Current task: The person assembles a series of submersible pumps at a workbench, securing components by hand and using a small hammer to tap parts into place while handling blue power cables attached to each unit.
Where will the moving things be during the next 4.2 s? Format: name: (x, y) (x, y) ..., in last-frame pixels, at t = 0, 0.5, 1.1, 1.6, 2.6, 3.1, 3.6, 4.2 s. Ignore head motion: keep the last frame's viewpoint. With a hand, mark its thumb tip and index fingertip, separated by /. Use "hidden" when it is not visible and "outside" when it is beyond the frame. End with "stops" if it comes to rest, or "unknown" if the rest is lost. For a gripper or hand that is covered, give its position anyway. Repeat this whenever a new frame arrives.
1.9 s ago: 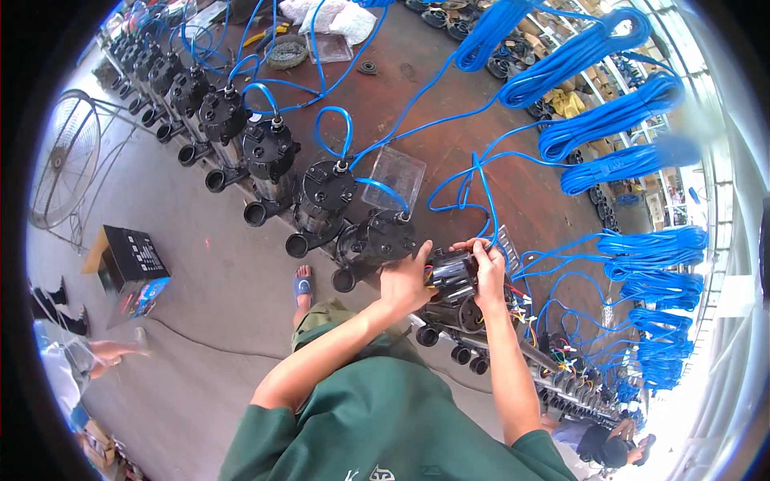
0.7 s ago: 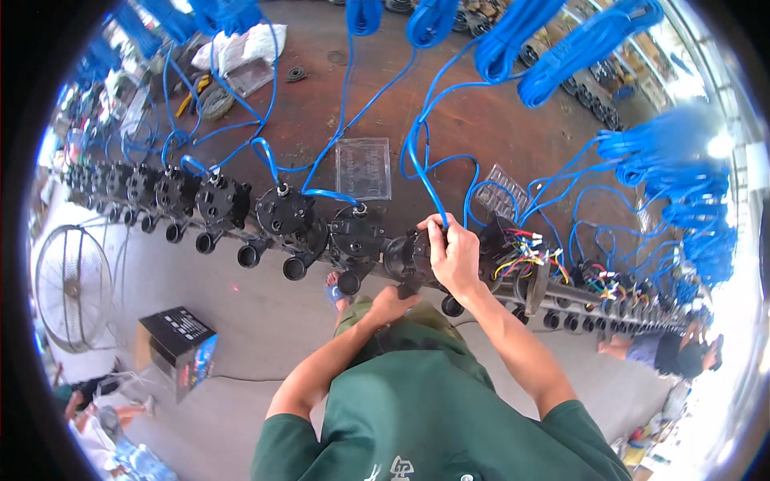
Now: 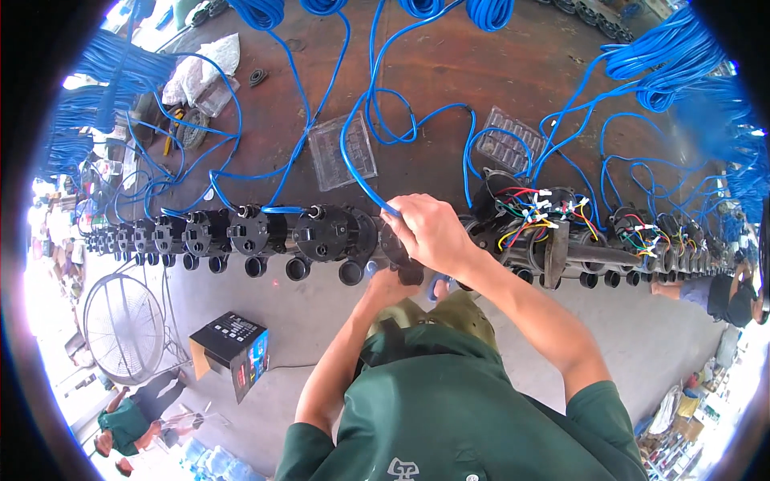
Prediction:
steel hammer with dark handle: (562, 253) (562, 253) (561, 255) (515, 286) (442, 229) (498, 211) (522, 203) (483, 253)
black pump cap with blue cable: (398, 240) (400, 237) (408, 240) (410, 245) (415, 236) (422, 233) (422, 233) (418, 238)
left hand: (422, 285)/(402, 278) (406, 257)/(383, 215) (436, 260)/(394, 208) (433, 259)/(393, 211) (442, 260)/(405, 205) (440, 258)/(402, 202) (440, 261)/(406, 205) (438, 268)/(403, 208)
right hand: (389, 220)/(391, 213) (393, 221)/(388, 205) (587, 273)/(592, 257) (504, 312)/(511, 319) (454, 280)/(470, 273) (485, 276)/(491, 262) (498, 269)/(502, 261) (453, 298)/(457, 265)

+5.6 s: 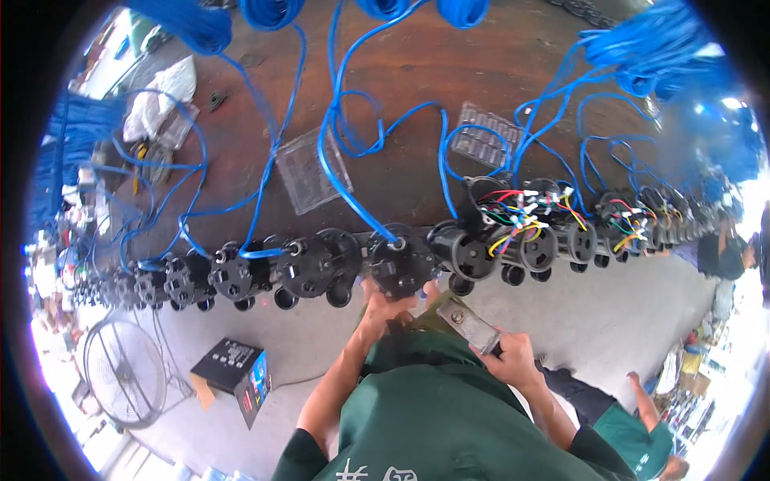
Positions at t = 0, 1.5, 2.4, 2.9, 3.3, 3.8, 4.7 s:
steel hammer with dark handle: (472, 328) (606, 233) stops
black pump cap with blue cable: (487, 198) (472, 197) (514, 181) (515, 196) (509, 210) (497, 229) (483, 246)
left hand: (413, 298)/(407, 293) (455, 213)/(450, 177) (489, 240)/(463, 208) (494, 236)/(492, 226) (505, 249)/(482, 237) (465, 256)/(465, 243) (472, 281)/(431, 250)
right hand: (475, 351)/(480, 335) (594, 258)/(607, 234) (520, 154)/(504, 161) (525, 162)/(505, 157) (519, 177)/(503, 174) (502, 183)/(487, 192) (481, 221)/(474, 222)

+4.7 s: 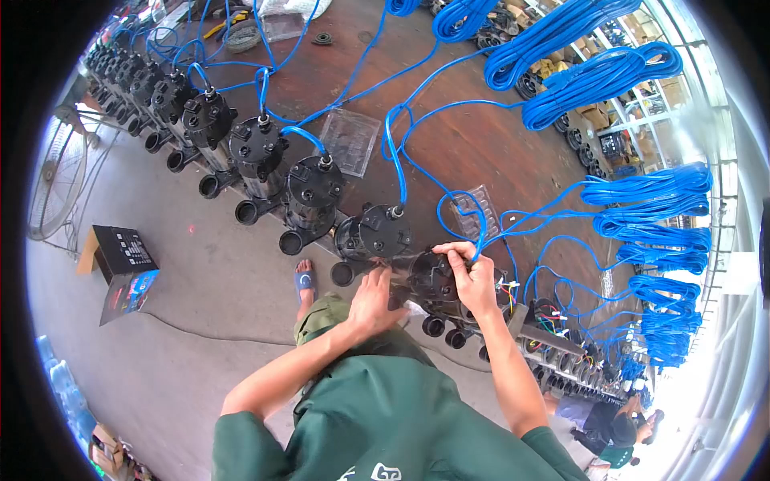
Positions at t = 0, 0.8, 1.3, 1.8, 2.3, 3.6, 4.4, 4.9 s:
left hand: (399, 309)/(385, 262) (396, 300)/(390, 263) (397, 307)/(379, 267) (415, 314)/(421, 269) (397, 299)/(399, 256) (375, 315)/(374, 273) (437, 286)/(427, 248) (438, 287)/(429, 249)
right hand: (450, 252)/(442, 251) (437, 247)/(436, 244) (442, 256)/(441, 251) (462, 244)/(458, 243) (443, 247)/(442, 245) (437, 259)/(430, 251) (541, 301)/(542, 288) (539, 351)/(548, 336)

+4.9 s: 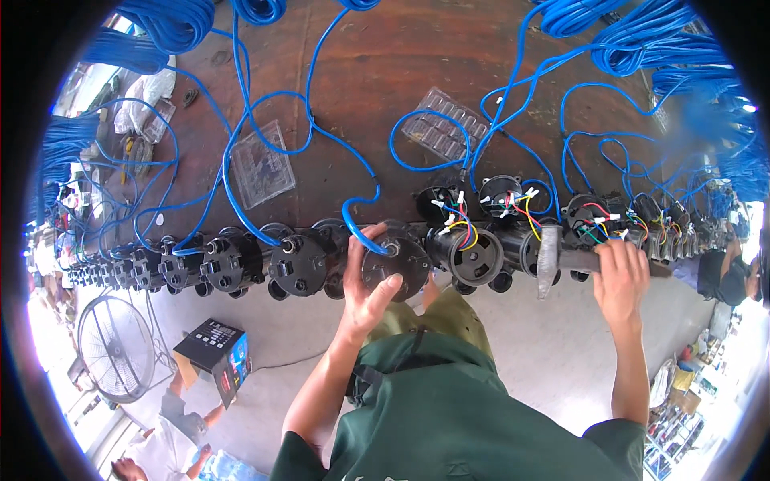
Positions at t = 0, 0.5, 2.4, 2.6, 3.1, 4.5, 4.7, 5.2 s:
steel hammer with dark handle: (556, 260) (491, 265) (397, 277) (488, 286) (391, 295) (518, 272) (481, 279) (505, 291)
black pump cap with blue cable: (396, 267) (342, 288) (329, 342) (323, 347) (380, 332) (392, 269) (392, 262) (388, 262)
left hand: (401, 281)/(382, 230) (403, 279)/(385, 229) (419, 286)/(384, 228) (421, 281)/(382, 225) (416, 278)/(383, 227) (419, 284)/(411, 262) (413, 280)/(401, 257) (392, 312)/(378, 296)
right hand: (599, 272)/(603, 252) (490, 314)/(493, 317) (430, 324)/(443, 305) (469, 341)/(476, 322) (407, 342)/(428, 323) (489, 307)/(486, 327) (472, 311)/(477, 328) (485, 325)/(488, 336)

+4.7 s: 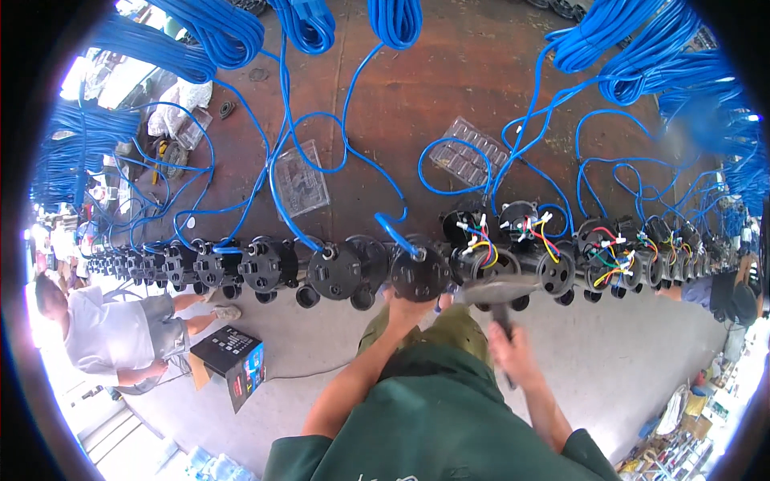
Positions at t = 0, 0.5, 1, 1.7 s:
steel hammer with dark handle: (498, 296) (520, 307) (594, 332) (642, 261)
left hand: (434, 297)/(424, 275) (413, 326)/(401, 311) (418, 297)/(413, 295) (460, 209)/(455, 206)
right hand: (489, 325)/(493, 342) (501, 338)/(503, 349) (591, 345)/(602, 348) (645, 276)/(651, 263)

